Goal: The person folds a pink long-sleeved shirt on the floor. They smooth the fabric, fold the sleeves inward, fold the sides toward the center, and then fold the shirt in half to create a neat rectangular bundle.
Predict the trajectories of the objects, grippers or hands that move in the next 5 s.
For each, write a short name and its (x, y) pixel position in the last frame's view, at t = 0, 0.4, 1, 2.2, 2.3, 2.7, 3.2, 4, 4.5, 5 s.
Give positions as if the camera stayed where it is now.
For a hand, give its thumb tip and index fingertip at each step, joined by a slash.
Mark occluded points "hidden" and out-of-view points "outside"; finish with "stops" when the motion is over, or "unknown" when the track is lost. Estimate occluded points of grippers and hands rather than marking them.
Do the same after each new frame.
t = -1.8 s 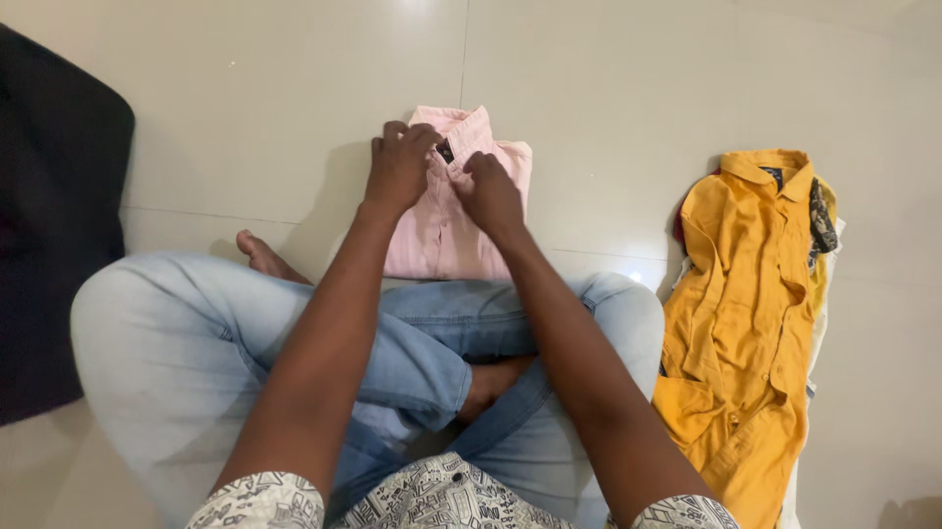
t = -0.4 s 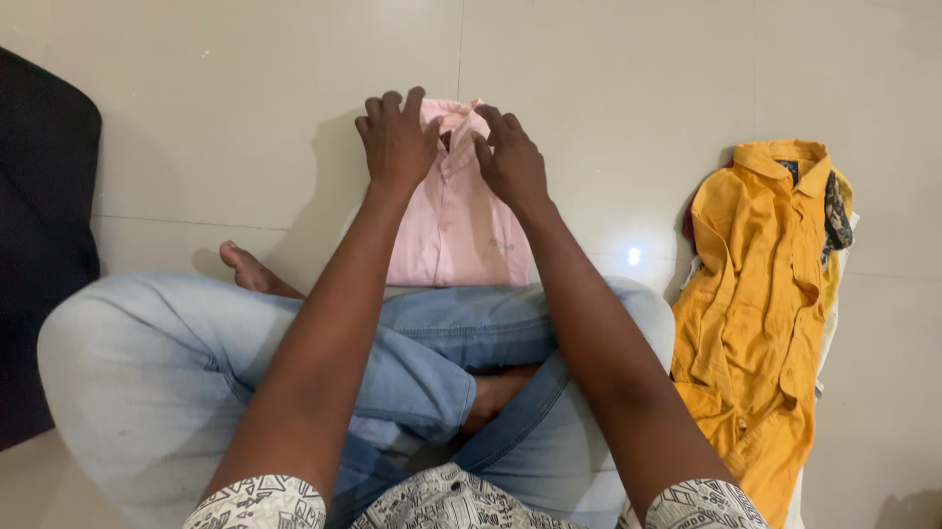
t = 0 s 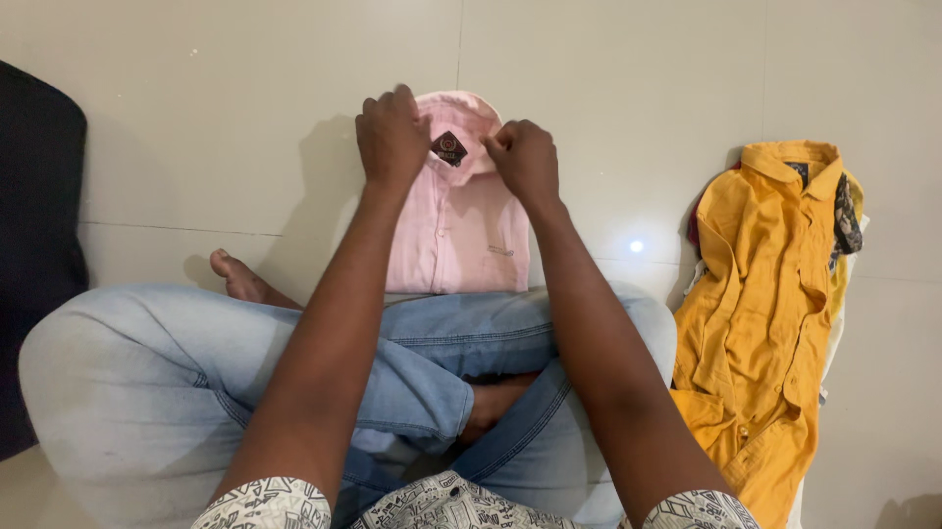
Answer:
pink folded shirt: (456, 209) (453, 210) (451, 213) (452, 201) (452, 203) (448, 200) (447, 203) (448, 183) stops
left hand: (424, 120)/(410, 115) (431, 139)/(421, 111) (434, 135)/(421, 109) (418, 152)/(439, 136) (422, 153)/(440, 142) (434, 146)/(433, 141) (386, 133)/(368, 130) (426, 151)/(428, 132) (427, 140)/(438, 128) (430, 132)/(433, 119)
right hand: (486, 140)/(500, 147) (499, 146)/(506, 144) (513, 129)/(505, 128) (478, 156)/(461, 135) (466, 165)/(452, 148) (457, 157)/(461, 140) (533, 149)/(539, 148) (455, 173)/(459, 165) (457, 153)/(462, 151) (444, 174)/(439, 155)

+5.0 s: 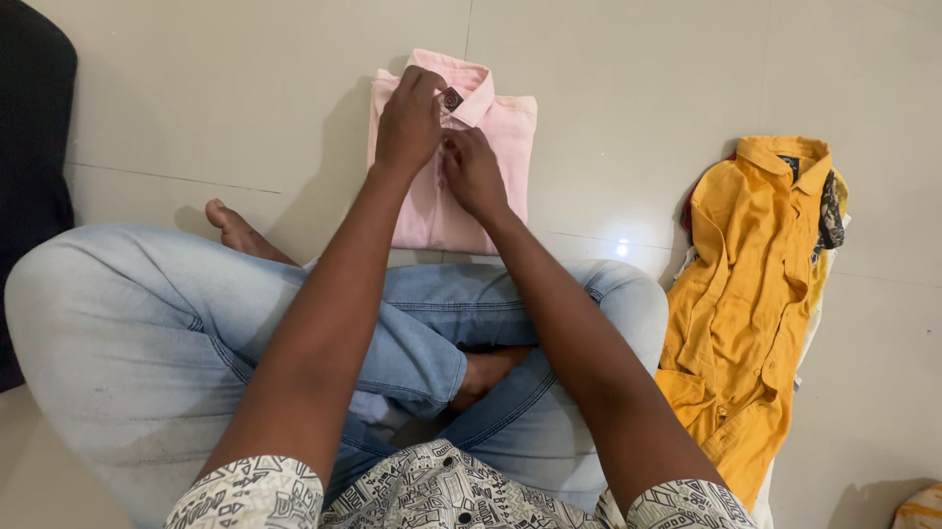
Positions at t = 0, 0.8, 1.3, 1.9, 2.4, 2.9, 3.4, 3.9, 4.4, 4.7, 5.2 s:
pink folded shirt: (447, 162) (448, 146) (441, 140) (442, 148) (445, 146) (444, 158) (437, 149) (442, 150) (440, 149) (451, 154) (451, 155)
left hand: (438, 109)/(442, 95) (438, 113)/(391, 64) (385, 122)/(343, 82) (379, 185)/(349, 185) (392, 205)/(364, 188) (387, 135)/(366, 140) (372, 119)/(350, 105) (417, 132)/(382, 84) (448, 167)/(433, 141) (405, 162)/(363, 149) (387, 161)/(371, 158)
right hand: (450, 154)/(446, 134) (472, 129)/(510, 90) (439, 148)/(475, 105) (463, 216)/(476, 210) (469, 221)/(486, 210) (524, 144)/(536, 145) (505, 136)/(517, 116) (482, 128)/(502, 93) (523, 194)/(524, 198) (511, 187)/(526, 186) (510, 194)/(517, 195)

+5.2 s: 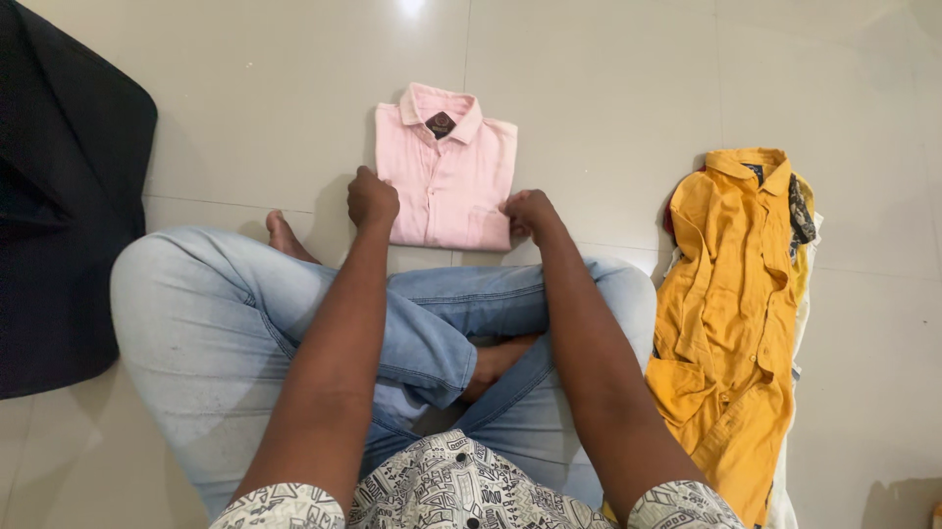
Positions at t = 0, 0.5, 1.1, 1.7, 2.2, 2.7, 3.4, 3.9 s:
left hand: (386, 181)/(372, 179) (419, 158)/(396, 127) (435, 159)/(391, 123) (414, 149)/(422, 141) (417, 147)/(412, 132) (433, 171)/(422, 160) (427, 157)/(382, 111) (419, 200)/(421, 200)
right hand: (500, 208)/(506, 208) (514, 167)/(525, 152) (464, 165)/(487, 133) (447, 165)/(441, 154) (427, 167)/(442, 155) (460, 182)/(448, 155) (450, 163)/(477, 128) (425, 214)/(441, 209)

